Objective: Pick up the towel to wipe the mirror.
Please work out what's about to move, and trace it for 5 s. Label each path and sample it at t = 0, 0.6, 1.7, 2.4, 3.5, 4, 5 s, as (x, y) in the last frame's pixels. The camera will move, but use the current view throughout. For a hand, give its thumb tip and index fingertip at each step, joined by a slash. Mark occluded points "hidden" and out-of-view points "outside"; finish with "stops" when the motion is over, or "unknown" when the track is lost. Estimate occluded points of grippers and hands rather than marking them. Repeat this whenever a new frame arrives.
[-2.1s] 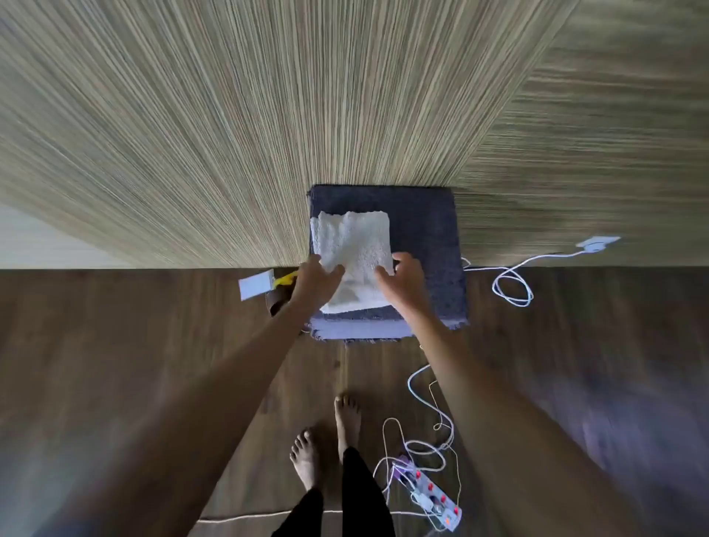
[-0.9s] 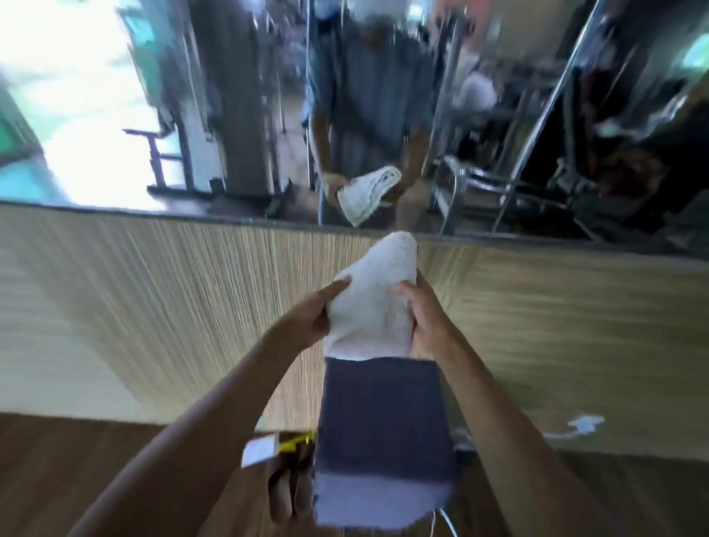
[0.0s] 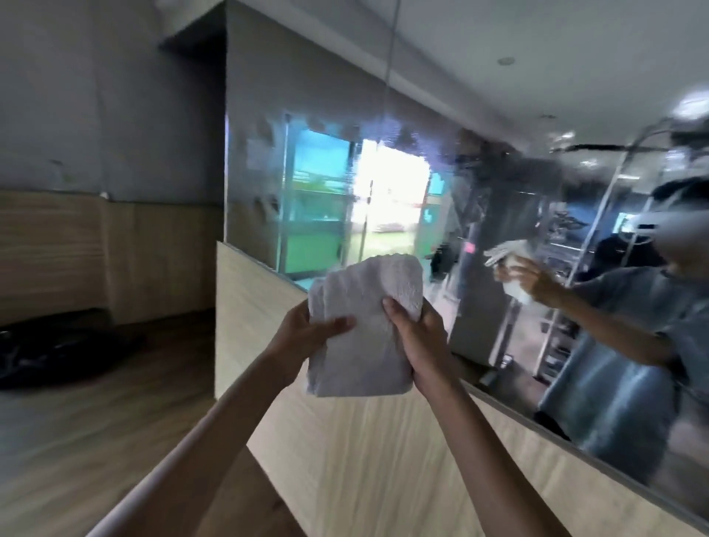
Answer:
white folded towel: (363, 328) (238, 254) (321, 111) (321, 112) (324, 92) (329, 81) (340, 78)
left hand: (355, 323)/(348, 312) (236, 242)/(225, 233) (311, 103)/(301, 68) (303, 104)/(309, 91) (300, 116)/(299, 97) stops
right hand: (384, 297)/(387, 297) (255, 240)/(260, 240) (326, 104)/(330, 87) (308, 113)/(320, 89) (310, 98)/(319, 72) (316, 78)/(324, 55) (329, 73)/(338, 46)

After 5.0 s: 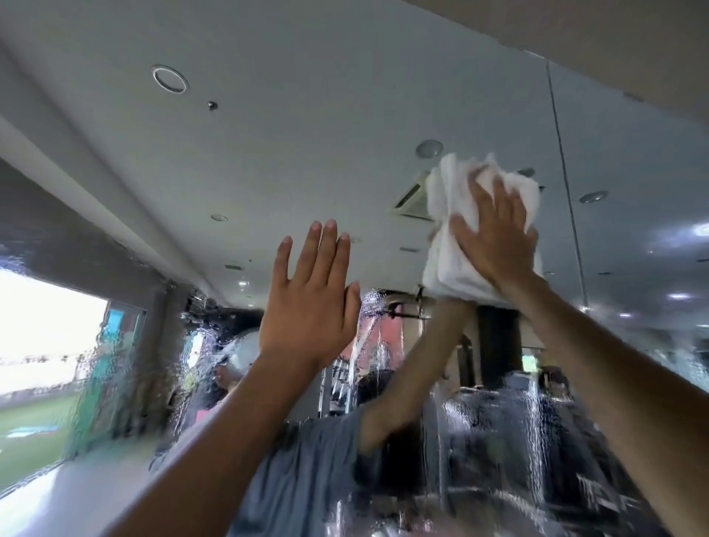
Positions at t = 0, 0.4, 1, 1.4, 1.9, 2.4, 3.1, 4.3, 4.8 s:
white folded towel: (482, 230) (458, 288) (472, 298) (430, 310) (426, 319) (433, 314) (471, 318) (464, 303) (468, 324)
left hand: (351, 278)/(334, 232) (350, 280)/(333, 233) (347, 297)/(333, 250) (336, 323)/(325, 274) (331, 331)/(321, 279) (334, 331)/(322, 281) (334, 333)/(322, 281) (332, 339)/(322, 286) (331, 340)/(322, 288)
right hand: (451, 212)/(472, 178) (428, 295)/(424, 243) (441, 306)/(440, 254) (392, 324)/(392, 264) (379, 334)/(383, 271) (385, 316)/(400, 259) (437, 313)/(451, 262) (418, 285)/(447, 242) (423, 309)/(449, 261)

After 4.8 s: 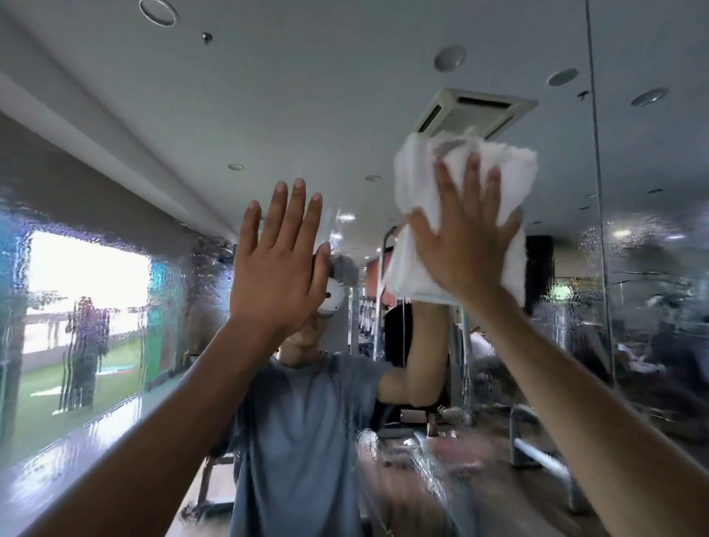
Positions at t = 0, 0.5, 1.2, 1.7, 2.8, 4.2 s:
white folded towel: (462, 219) (461, 228) (433, 323) (439, 331) (474, 316) (447, 401)
left hand: (320, 239)/(309, 191) (317, 243)/(309, 197) (320, 302)/(306, 251) (320, 304)/(305, 253) (314, 345)/(302, 294) (315, 351)/(302, 299)
right hand: (414, 206)/(443, 155) (413, 217)/(443, 167) (388, 340)/(393, 275) (393, 347)/(399, 285) (429, 315)/(456, 259) (411, 425)/(402, 360)

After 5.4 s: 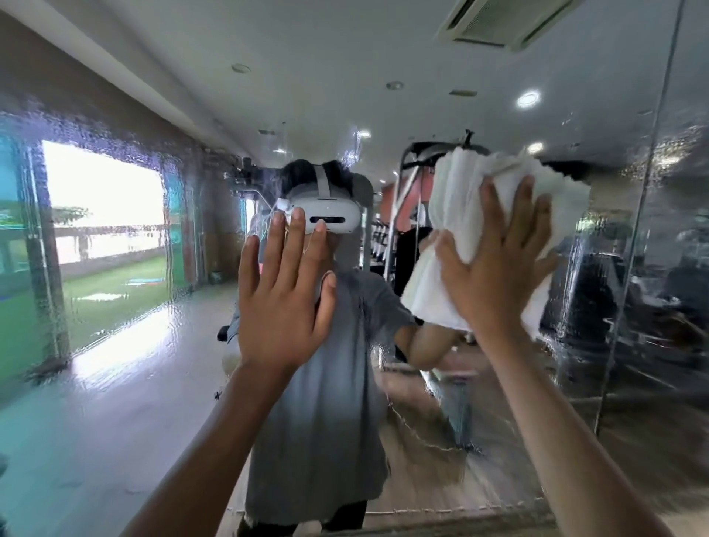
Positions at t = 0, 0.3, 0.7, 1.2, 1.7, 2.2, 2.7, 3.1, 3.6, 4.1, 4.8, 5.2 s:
white folded towel: (493, 241) (446, 325) (430, 288) (435, 306) (439, 338) (430, 358) (420, 381) (453, 365) (431, 390) (434, 413) (426, 470) (412, 442)
left hand: (322, 269)/(309, 220) (322, 272)/(309, 221) (321, 272)/(310, 221) (325, 333)/(313, 289) (324, 334)/(313, 290) (325, 334)/(313, 290) (316, 389)/(301, 345) (311, 396)/(298, 355) (311, 399)/(298, 358) stops
right hand: (441, 227)/(491, 179) (414, 347)/(408, 290) (383, 304)/(397, 238) (389, 320)/(404, 257) (396, 350)/(414, 293) (386, 374)/(396, 317) (381, 397)/(391, 345) (399, 359)/(434, 317) (381, 390)/(410, 346) (388, 412)/(418, 370) (399, 498)/(404, 451) (372, 466)/(383, 415)

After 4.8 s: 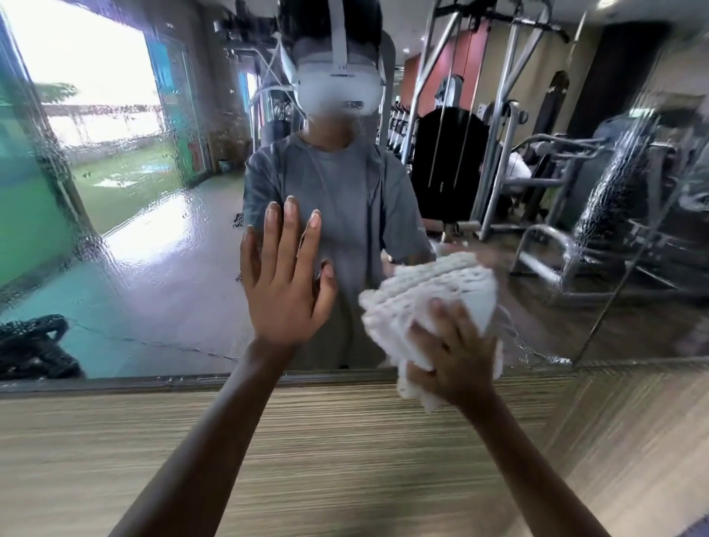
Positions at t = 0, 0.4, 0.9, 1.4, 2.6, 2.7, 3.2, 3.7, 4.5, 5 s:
white folded towel: (433, 323) (423, 296) (429, 255) (441, 200) (540, 123) (581, 22) outside outside outside outside
left hand: (320, 255)/(306, 209) (323, 257)/(307, 210) (322, 257)/(310, 209) (311, 166)/(294, 100) (306, 138)/(289, 89) (303, 57)/(282, 2) outside outside outside outside
right hand: (405, 345)/(413, 307) (381, 317)/(395, 271) (390, 281)/(399, 219) (400, 225)/(404, 154) (486, 132)/(531, 43) (523, 0)/outside outside outside outside outside

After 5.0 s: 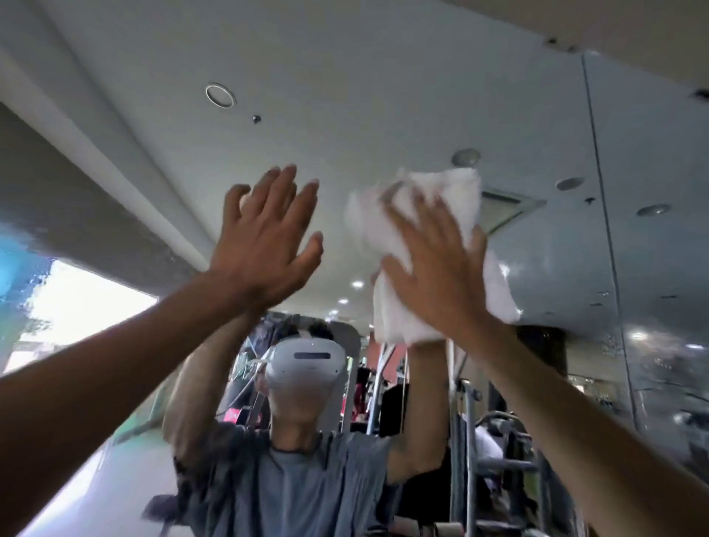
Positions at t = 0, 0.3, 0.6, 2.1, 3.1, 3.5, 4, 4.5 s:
white folded towel: (430, 254) (472, 209) (401, 232) (334, 124) (333, 200) (254, 316) (194, 384) (182, 477)
left hand: (319, 235)/(309, 186) (326, 234)/(316, 174) (316, 226)/(294, 166) (199, 247)/(191, 190) (152, 270)/(159, 214) (105, 335)/(111, 271) (53, 422)/(65, 354) (40, 429)/(58, 357)
right hand: (384, 256)/(388, 201) (440, 192)/(451, 158) (369, 246)/(352, 195) (285, 100)/(303, 60) (291, 180)/(320, 141) (229, 341)/(215, 270) (160, 418)/(140, 333) (136, 521)/(127, 421)

